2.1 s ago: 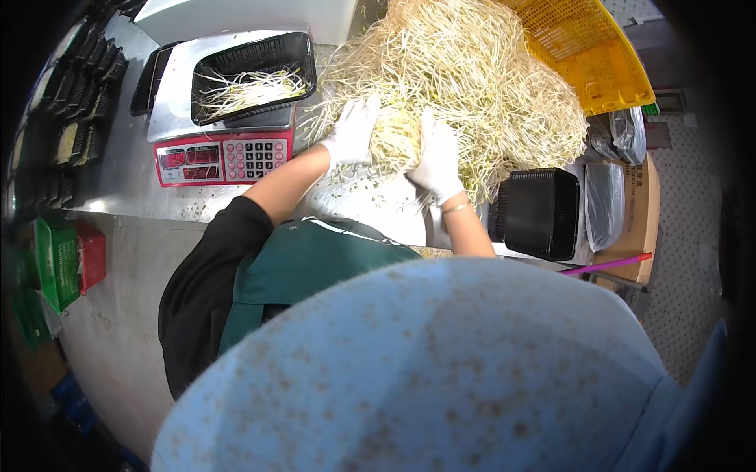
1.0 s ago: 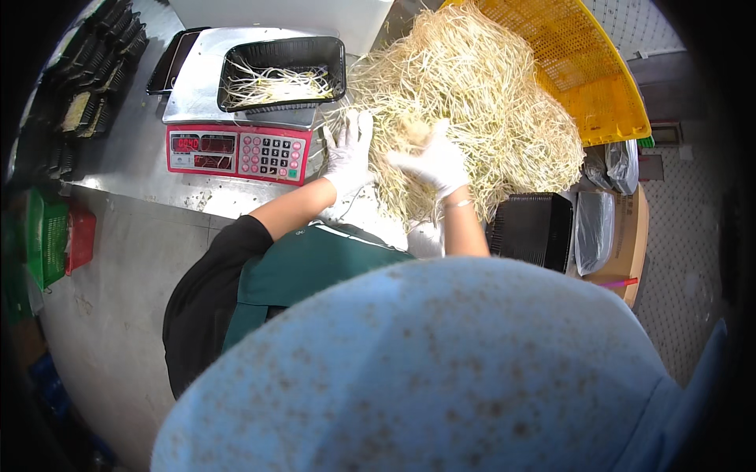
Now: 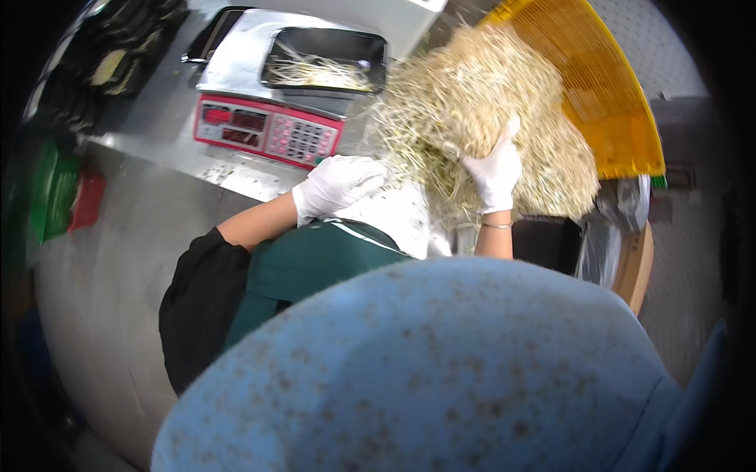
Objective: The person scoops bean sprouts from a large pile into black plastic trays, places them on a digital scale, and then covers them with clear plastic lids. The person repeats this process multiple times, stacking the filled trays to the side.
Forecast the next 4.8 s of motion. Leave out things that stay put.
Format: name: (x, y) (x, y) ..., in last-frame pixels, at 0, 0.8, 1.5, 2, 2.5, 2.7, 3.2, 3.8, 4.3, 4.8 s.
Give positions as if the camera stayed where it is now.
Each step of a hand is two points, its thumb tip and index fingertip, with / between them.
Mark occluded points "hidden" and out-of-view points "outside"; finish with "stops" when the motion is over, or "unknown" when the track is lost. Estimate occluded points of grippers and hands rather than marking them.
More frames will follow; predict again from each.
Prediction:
black plastic tray: (324, 60) (466, 108) (335, 72) (333, 73) (315, 73) (305, 67) (306, 72) (314, 75) (313, 72) (317, 68)
bunch of bean sprouts: (475, 130) (470, 143) (365, 60) (349, 74) (331, 71) (305, 66) (321, 64) (318, 78) (321, 70) (324, 61)
left hand: (376, 184)/(380, 174) (436, 124)/(472, 90) (332, 39)/(318, 10) (343, 99)/(349, 34) (325, 91)/(335, 27) (262, 56)/(269, 17) (333, 80)/(323, 19) (326, 92)/(332, 46) (323, 96)/(330, 69) (331, 107)/(326, 37)
right hand: (466, 152)/(517, 122) (478, 151)/(501, 102) (309, 82)/(322, 46) (382, 96)/(369, 54) (416, 171)/(436, 139) (420, 204)/(455, 184) (368, 62)/(398, 32) (322, 63)/(339, 63) (397, 2)/outside outside

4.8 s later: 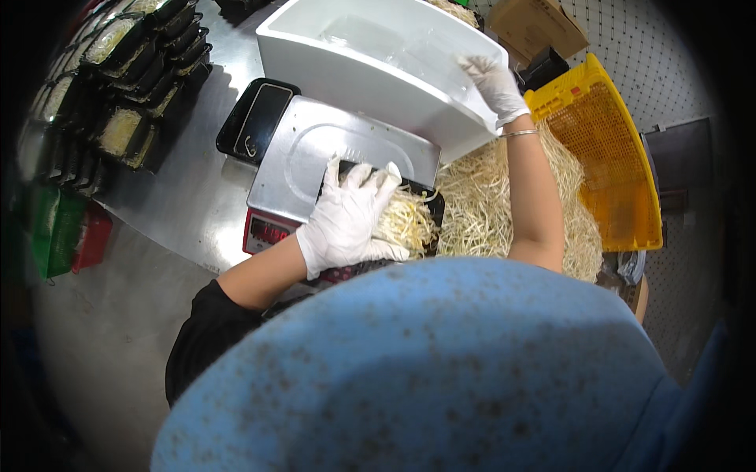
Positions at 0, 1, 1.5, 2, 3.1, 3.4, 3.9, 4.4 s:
black plastic tray: (384, 212) (376, 219) (376, 219) (373, 203) (364, 190) (363, 189) (362, 194) (369, 195)
clear plastic lid: (439, 65) (352, 195) (392, 254) (374, 203) (366, 184) (366, 182) (363, 187) (370, 189)
bunch of bean sprouts: (399, 217) (372, 235) (372, 235) (372, 208) (350, 200) stops
left hand: (398, 255)/(388, 170) (168, 227)/(170, 193) (342, 206)/(364, 185) (338, 152)/(346, 149) (311, 228)/(312, 199) (333, 230)/(332, 219) (334, 247)/(327, 197) (315, 207)/(319, 231)
right hand: (455, 64)/(457, 65) (425, 203)/(424, 195) (454, 245)/(460, 211) (429, 175)/(419, 171) (371, 183)/(376, 144) (367, 183)/(375, 142) (368, 183)/(381, 146) (347, 146)/(368, 128)

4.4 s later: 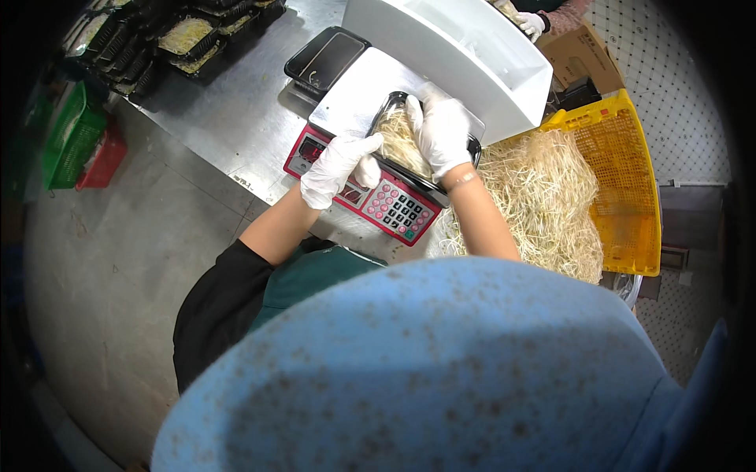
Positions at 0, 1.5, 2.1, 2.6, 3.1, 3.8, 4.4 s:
black plastic tray: (423, 144) (186, 22) stops
clear plastic lid: (422, 142) (183, 15) stops
bunch of bean sprouts: (404, 142) (183, 15) stops
bunch of bean sprouts: hidden hidden hidden (538, 182) (533, 183) (497, 220) (487, 250)
left hand: (378, 134)/(374, 158) (211, 48)/(219, 57) (360, 184)/(371, 170) (457, 230)/(457, 193) (475, 172)/(469, 148) (446, 254)/(452, 239) (453, 254)/(499, 221)
right hand: (420, 92)/(438, 86) (517, 255)/(526, 236) (498, 220)/(531, 204) (524, 190)/(561, 167) (524, 197)/(554, 174) (504, 235)/(519, 214) (473, 276)/(518, 241)

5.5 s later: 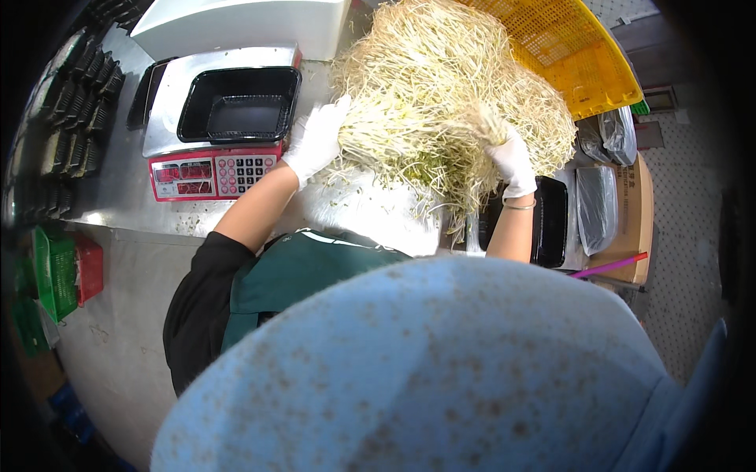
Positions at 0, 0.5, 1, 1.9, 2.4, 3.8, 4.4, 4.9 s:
black plastic tray: (239, 105) (239, 105) (239, 105) (239, 105) (239, 105) (239, 105) (390, 82) (277, 101)
bunch of bean sprouts: (413, 136) (387, 174) (385, 152) (453, 115) (375, 130) (403, 132) (427, 134) (285, 93)
left hand: (344, 127)/(350, 101) (349, 175)/(375, 150) (374, 157)/(359, 109) (348, 158)/(370, 129) (355, 176)/(353, 119) (127, 137)/(126, 120) (364, 90)/(387, 41) (282, 116)/(262, 75)
right hand: (478, 135)/(480, 116) (407, 149)/(415, 119) (380, 188)/(410, 127) (451, 129)/(463, 99) (361, 165)/(394, 112) (408, 152)/(441, 101) (439, 138)/(450, 92) (275, 119)/(280, 74)

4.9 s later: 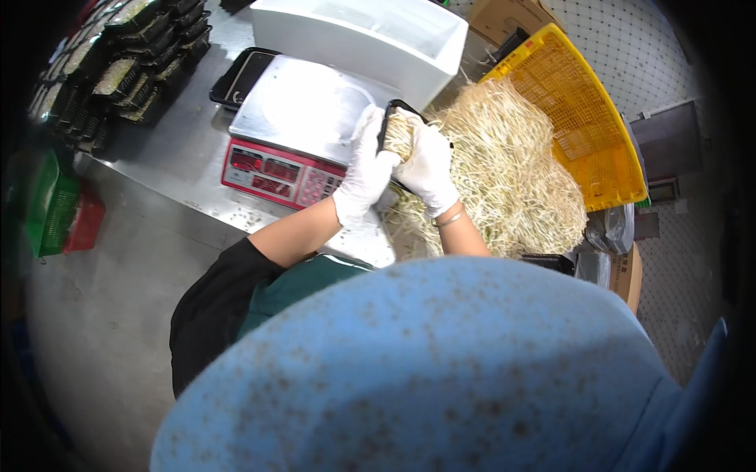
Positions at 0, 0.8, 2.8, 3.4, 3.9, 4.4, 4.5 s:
black plastic tray: (408, 144) (370, 134) (347, 132) (342, 128) (340, 124) (333, 126) (333, 126)
bunch of bean sprouts: (402, 137) (396, 144) (368, 146) (334, 136) (332, 129) (338, 127) (338, 127)
left hand: (390, 155)/(383, 112) (387, 168)/(391, 104) (358, 155)/(366, 106) (362, 156)/(369, 125) stops
right hand: (383, 154)/(400, 118) (408, 169)/(415, 126) (400, 58)/(404, 62) (386, 76)/(383, 78) (387, 77)/(386, 79) (387, 72)/(390, 72) (387, 71)/(389, 71)

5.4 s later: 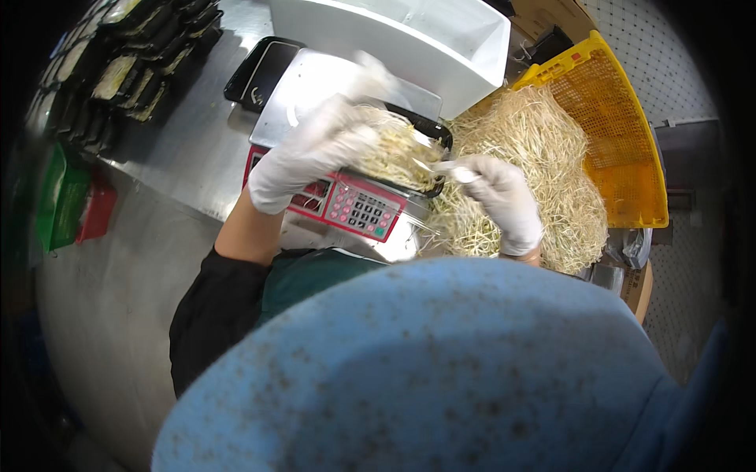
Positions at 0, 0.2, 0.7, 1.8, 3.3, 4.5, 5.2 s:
black plastic tray: (396, 146) (396, 146) (382, 142) (383, 135) hidden hidden hidden
black plastic tray: hidden hidden hidden hidden (550, 306) (398, 145) (398, 145)
clear plastic lid: (396, 159) (389, 178) (381, 145) (383, 134) hidden hidden hidden
bunch of bean sprouts: (395, 147) (395, 147) (382, 142) (383, 136) hidden hidden hidden
left hand: (372, 132)/(384, 83) (366, 151)/(385, 144) (357, 96)/(363, 100) (340, 165)/(354, 189) (442, 264)/(463, 228) (441, 226)/(439, 209) (472, 224)/(479, 204)
right hand: (452, 177)/(449, 177) (458, 178)/(455, 164) (438, 122)/(428, 120) (497, 251)/(523, 243) (560, 305)/(563, 310) (488, 165)/(518, 122) (466, 236)/(487, 207)

